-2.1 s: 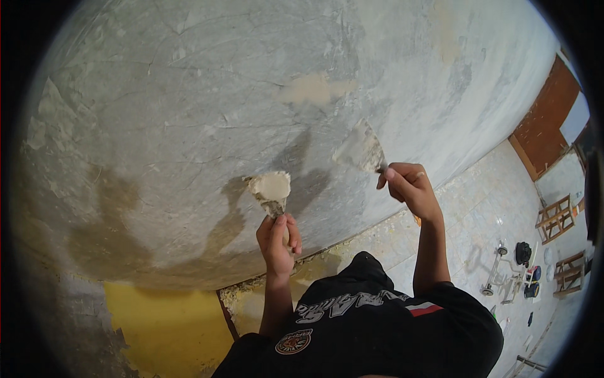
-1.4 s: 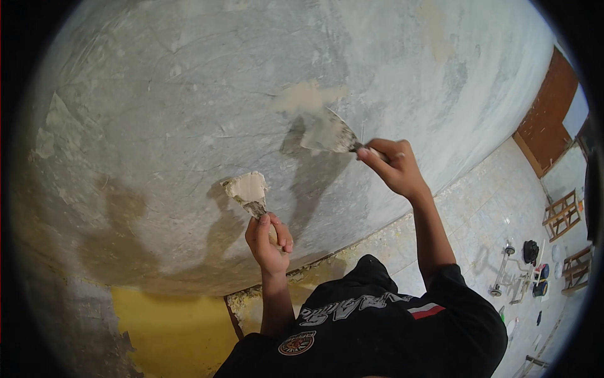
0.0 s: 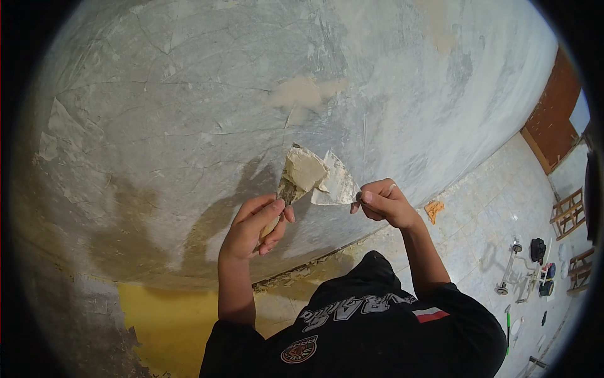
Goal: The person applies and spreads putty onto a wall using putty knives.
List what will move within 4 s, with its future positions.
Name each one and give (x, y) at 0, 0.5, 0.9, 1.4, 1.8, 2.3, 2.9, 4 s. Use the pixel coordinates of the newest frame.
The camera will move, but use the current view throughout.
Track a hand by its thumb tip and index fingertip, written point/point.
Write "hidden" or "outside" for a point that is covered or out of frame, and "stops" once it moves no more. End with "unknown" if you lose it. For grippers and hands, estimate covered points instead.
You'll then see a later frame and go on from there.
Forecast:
narrow putty knife with wooden handle: (292, 189) (293, 200) (285, 212) (297, 214) (306, 215) (322, 208) (322, 203) (305, 212)
wide putty knife with wooden handle: (345, 189) (358, 189) (370, 164) (345, 145) (343, 153) (347, 169) (344, 180) (345, 174)
left hand: (276, 198)/(288, 218) (286, 214)/(295, 227) (291, 232)/(296, 233) unknown
right hand: (365, 192)/(366, 214) (376, 195)/(368, 215) (392, 169)/(368, 186) (367, 155)/(351, 169) (363, 166)/(350, 176) (361, 185)/(346, 191) (351, 199)/(337, 200) (367, 187)/(349, 201)

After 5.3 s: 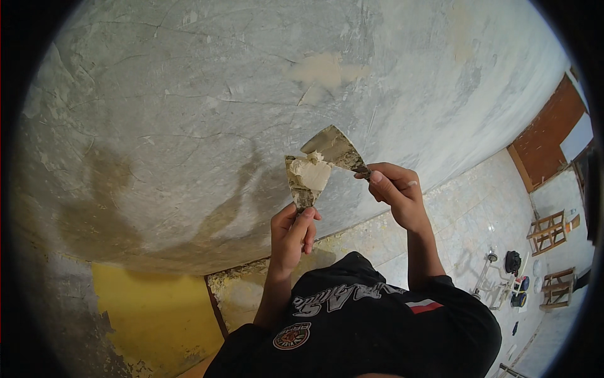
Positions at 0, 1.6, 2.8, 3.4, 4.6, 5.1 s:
narrow putty knife with wooden handle: (305, 194) (294, 199) (287, 200) (286, 200) (303, 203) (324, 204)
wide putty knife with wooden handle: (348, 158) (352, 125) (359, 140) (359, 141) (345, 139) (344, 145)
left hand: (307, 208)/(316, 219) (297, 213)/(305, 223) (290, 214)/(299, 224) (287, 212)/(297, 221) (304, 217)/(312, 225) (324, 218)/(329, 228)
right hand: (373, 173)/(359, 177) (365, 141)/(370, 133) (372, 157)/(377, 150) (372, 157)/(377, 151) (366, 151)/(368, 143) (368, 153)/(369, 143)

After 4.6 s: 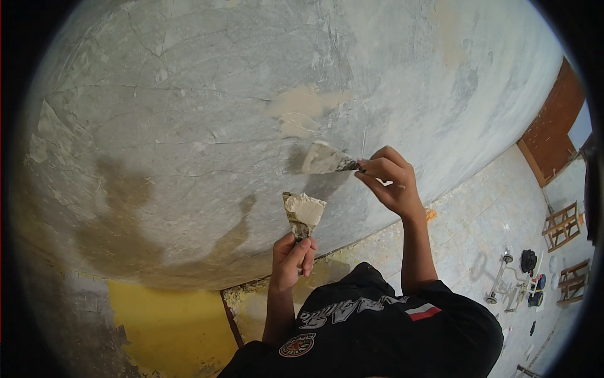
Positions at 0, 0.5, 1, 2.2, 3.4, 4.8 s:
narrow putty knife with wooden handle: (302, 227) (322, 227) (328, 232) (323, 240) (318, 253) (317, 257)
wide putty knife with wooden handle: (340, 163) (338, 169) (312, 182) (330, 159) (324, 156) (361, 149)
left hand: (304, 240)/(313, 248) (323, 241)/(329, 250) (330, 247)/(337, 254) (324, 254)/(332, 262) (309, 273)/(327, 270) (312, 278)/(326, 276)
right hand: (361, 173)/(363, 165) (364, 174)/(364, 164) (340, 186)/(336, 177) (354, 181)/(351, 170) (353, 174)/(352, 161) (380, 167)/(384, 155)

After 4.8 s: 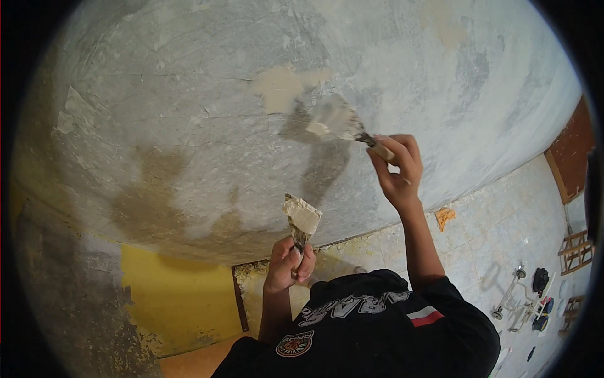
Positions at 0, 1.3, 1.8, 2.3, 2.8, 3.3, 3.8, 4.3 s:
narrow putty knife with wooden handle: (301, 232) (315, 217) (294, 215) (314, 191) (300, 185) (316, 185) (330, 195) (335, 196)
wide putty knife with wooden handle: (351, 129) (291, 113) (358, 137) (336, 142) (332, 173) (339, 170) (348, 153) (343, 155)
left hand: (292, 252)/(309, 253) (306, 236)/(320, 242) (287, 233)/(302, 238) (302, 209)/(320, 221) (295, 202)/(314, 215) (317, 202)/(332, 213) (326, 210)/(340, 222) (333, 212)/(344, 225)
right hand: (372, 149)/(373, 137) (321, 130)/(325, 123) (379, 154)/(376, 162) (351, 177)/(343, 174) (342, 201)/(340, 195) (350, 200)/(347, 198) (357, 193)/(353, 194) (356, 207)/(351, 203)

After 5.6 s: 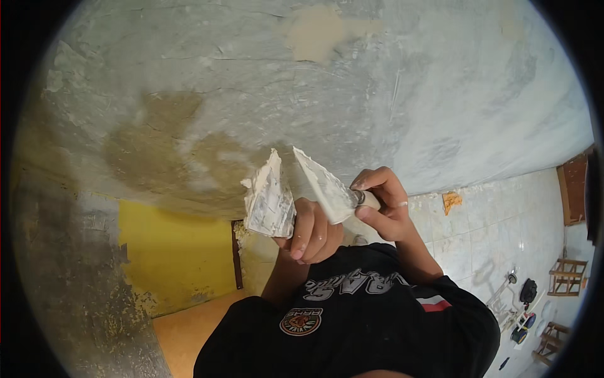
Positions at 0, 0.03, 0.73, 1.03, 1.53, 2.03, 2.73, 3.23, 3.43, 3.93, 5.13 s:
narrow putty knife with wooden handle: (272, 206) (273, 204) (277, 193) (291, 190) (314, 188) (262, 165) (260, 169) (259, 162) (263, 157) (280, 155) (247, 135)
wide putty knife with wooden handle: (340, 197) (339, 195) (333, 201) (335, 190) (361, 180) (338, 101) (321, 56) (328, 106) (324, 59) (349, 148) (315, 96)
left hand: (286, 240)/(293, 253) (285, 242)/(290, 253) (281, 207)/(287, 233) (296, 216)/(298, 234) (302, 207)/(312, 225) (261, 179)/(280, 191) (247, 179)/(261, 194) (248, 169)/(257, 185) (250, 166)/(261, 183) (271, 166)/(279, 180) (246, 146)/(264, 157)
right hand: (360, 210)/(364, 188) (357, 211)/(363, 189) (348, 219)/(369, 206) (351, 210)/(368, 203) (372, 200)/(388, 192) (343, 126)/(330, 124) (339, 80)/(315, 87) (335, 125)/(316, 131) (337, 89)/(312, 95) (362, 169)/(342, 170) (317, 120)/(307, 126)

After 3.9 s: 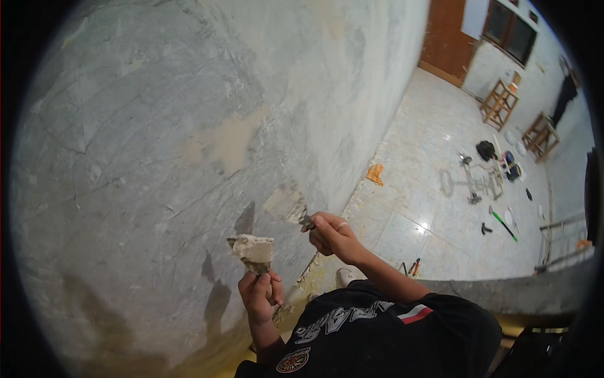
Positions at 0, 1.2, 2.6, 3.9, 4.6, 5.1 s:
narrow putty knife with wooden handle: (258, 262) (227, 268) (216, 280) (218, 299) (220, 281) (203, 289)
wide putty knife with wooden handle: (297, 213) (246, 198) (254, 250) (207, 172) (243, 252) (234, 182)
left hand: (261, 275)/(275, 279) (237, 276)/(254, 273) (233, 283)/(244, 281) (234, 307)/(250, 299) (237, 282)/(247, 278) (217, 295)/(231, 289)
right hand: (320, 216)/(306, 230) (264, 214)/(259, 224) (284, 255)/(281, 258) (227, 214)/(224, 229) (275, 258)/(279, 270) (257, 203)/(252, 224)

